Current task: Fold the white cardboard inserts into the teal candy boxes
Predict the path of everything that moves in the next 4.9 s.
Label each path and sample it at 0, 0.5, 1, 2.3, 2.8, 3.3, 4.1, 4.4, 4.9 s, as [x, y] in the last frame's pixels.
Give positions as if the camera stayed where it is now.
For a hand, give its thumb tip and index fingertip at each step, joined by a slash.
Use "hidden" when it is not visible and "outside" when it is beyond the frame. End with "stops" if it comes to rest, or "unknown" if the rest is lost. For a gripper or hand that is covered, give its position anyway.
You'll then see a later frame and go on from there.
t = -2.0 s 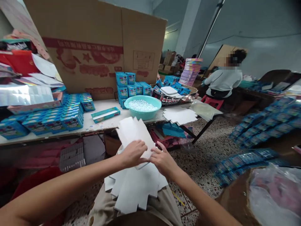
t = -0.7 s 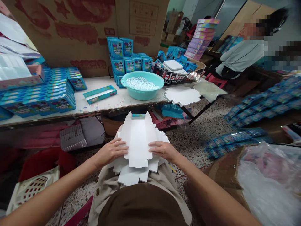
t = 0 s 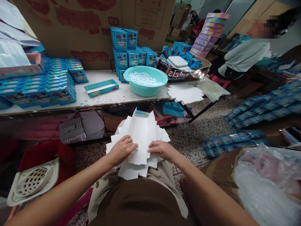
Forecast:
teal and white cardboard box: [140, 135] [139, 133] [138, 129] [140, 127] [140, 127] [140, 128] [138, 133] [138, 133] [137, 126]
left hand: [136, 148]/[136, 148] [130, 155]/[137, 148] [133, 154]/[140, 149] [136, 142]/[136, 147] unknown
right hand: [150, 153]/[147, 154] [153, 147]/[150, 148] [145, 147]/[142, 148] [144, 142]/[142, 139] [146, 146]/[145, 147] [146, 147]/[144, 147] [147, 143]/[141, 137] [148, 143]/[145, 142] [145, 129]/[143, 129]

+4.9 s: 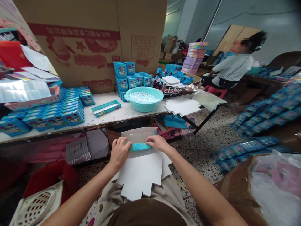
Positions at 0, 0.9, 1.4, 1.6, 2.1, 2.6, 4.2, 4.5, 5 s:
teal and white cardboard box: [140, 141] [139, 139] [140, 140] [140, 140] [141, 139] [141, 129] hidden [138, 133] [137, 137]
left hand: [130, 145]/[132, 144] [134, 148]/[131, 149] [137, 147]/[130, 152] [137, 148]/[131, 152] [137, 148]/[132, 150] [137, 139]/[134, 133] unknown
right hand: [148, 143]/[146, 143] [145, 148]/[147, 146] [143, 150]/[149, 150] [144, 151]/[149, 150] [145, 149]/[150, 149] [135, 143]/[129, 148] unknown

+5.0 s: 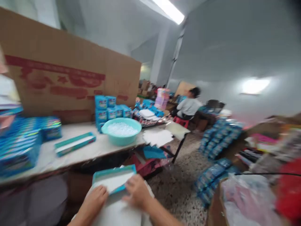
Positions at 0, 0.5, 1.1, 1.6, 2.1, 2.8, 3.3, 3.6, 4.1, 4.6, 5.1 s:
teal and white cardboard box: [114, 181] [116, 176] [122, 180] [121, 180] [92, 148] [79, 138] stops
teal and white cardboard box: [120, 212] [120, 212] [120, 212] [120, 212] [120, 212] [121, 201] [124, 213] outside [110, 219] [107, 213] [109, 207]
left hand: [102, 197]/[107, 199] [112, 187]/[110, 190] [119, 189]/[112, 195] [118, 189]/[110, 197] [81, 161]/[82, 161] [103, 208]/[99, 194] [105, 216]/[100, 199] [100, 218]/[96, 204] [82, 211]/[80, 203] outside outside
right hand: [121, 200]/[126, 190] [127, 189]/[129, 183] [126, 190]/[132, 190] [125, 192]/[132, 193] [151, 206]/[150, 193] [149, 205]/[148, 196] [136, 224]/[146, 203] [138, 225]/[142, 205] [143, 200]/[140, 187] [135, 224]/[124, 218] [133, 225]/outside

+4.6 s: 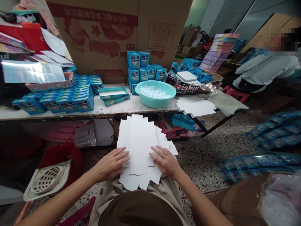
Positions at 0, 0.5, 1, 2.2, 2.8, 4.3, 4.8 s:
teal and white cardboard box: [138, 144] [140, 143] [140, 142] [141, 136] [138, 135] [137, 139] [139, 145]
left hand: [120, 167]/[131, 161] [124, 158]/[128, 158] [134, 155]/[137, 155] [137, 156]/[137, 160] [137, 155]/[140, 154] [144, 162]/[142, 159] [130, 134]/[129, 135]
right hand: [156, 160]/[148, 154] [155, 160]/[151, 160] [148, 153]/[146, 151] [145, 155]/[141, 154] [144, 149]/[143, 149] [149, 157]/[149, 161] [176, 134]/[167, 130]

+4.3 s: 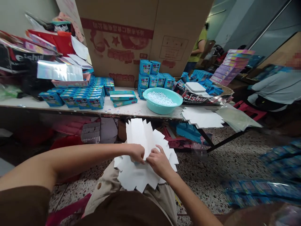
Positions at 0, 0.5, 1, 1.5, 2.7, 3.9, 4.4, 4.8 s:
teal and white cardboard box: [140, 139] [140, 145] [142, 147] [143, 147] [144, 145] [145, 140] [147, 141] [148, 141]
left hand: [143, 162]/[142, 160] [133, 133]/[132, 134] [127, 145]/[126, 137] [128, 157]/[132, 159] [132, 164]/[140, 160] [140, 157]/[144, 156] [141, 157]/[140, 161] [145, 161]/[143, 160]
right hand: [148, 159]/[148, 163] [177, 140]/[169, 134] [159, 161]/[158, 150] [156, 163]/[154, 162] [157, 162]/[153, 162] [147, 157]/[146, 157] [147, 157]/[148, 158] [150, 161]/[149, 164]

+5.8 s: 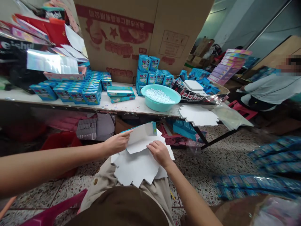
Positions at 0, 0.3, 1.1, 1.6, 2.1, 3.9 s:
teal and white cardboard box: [140, 137] [139, 139] [138, 134] [138, 132] [139, 133] [142, 141]
left hand: [125, 143]/[127, 145] [127, 155]/[130, 150] [129, 138]/[130, 137] [128, 138]/[127, 140] [131, 139]/[126, 140] unknown
right hand: [150, 147]/[147, 147] [140, 152]/[141, 154] [141, 138]/[141, 140] [143, 144]/[143, 144] [139, 143]/[144, 144] [151, 155]/[151, 154]

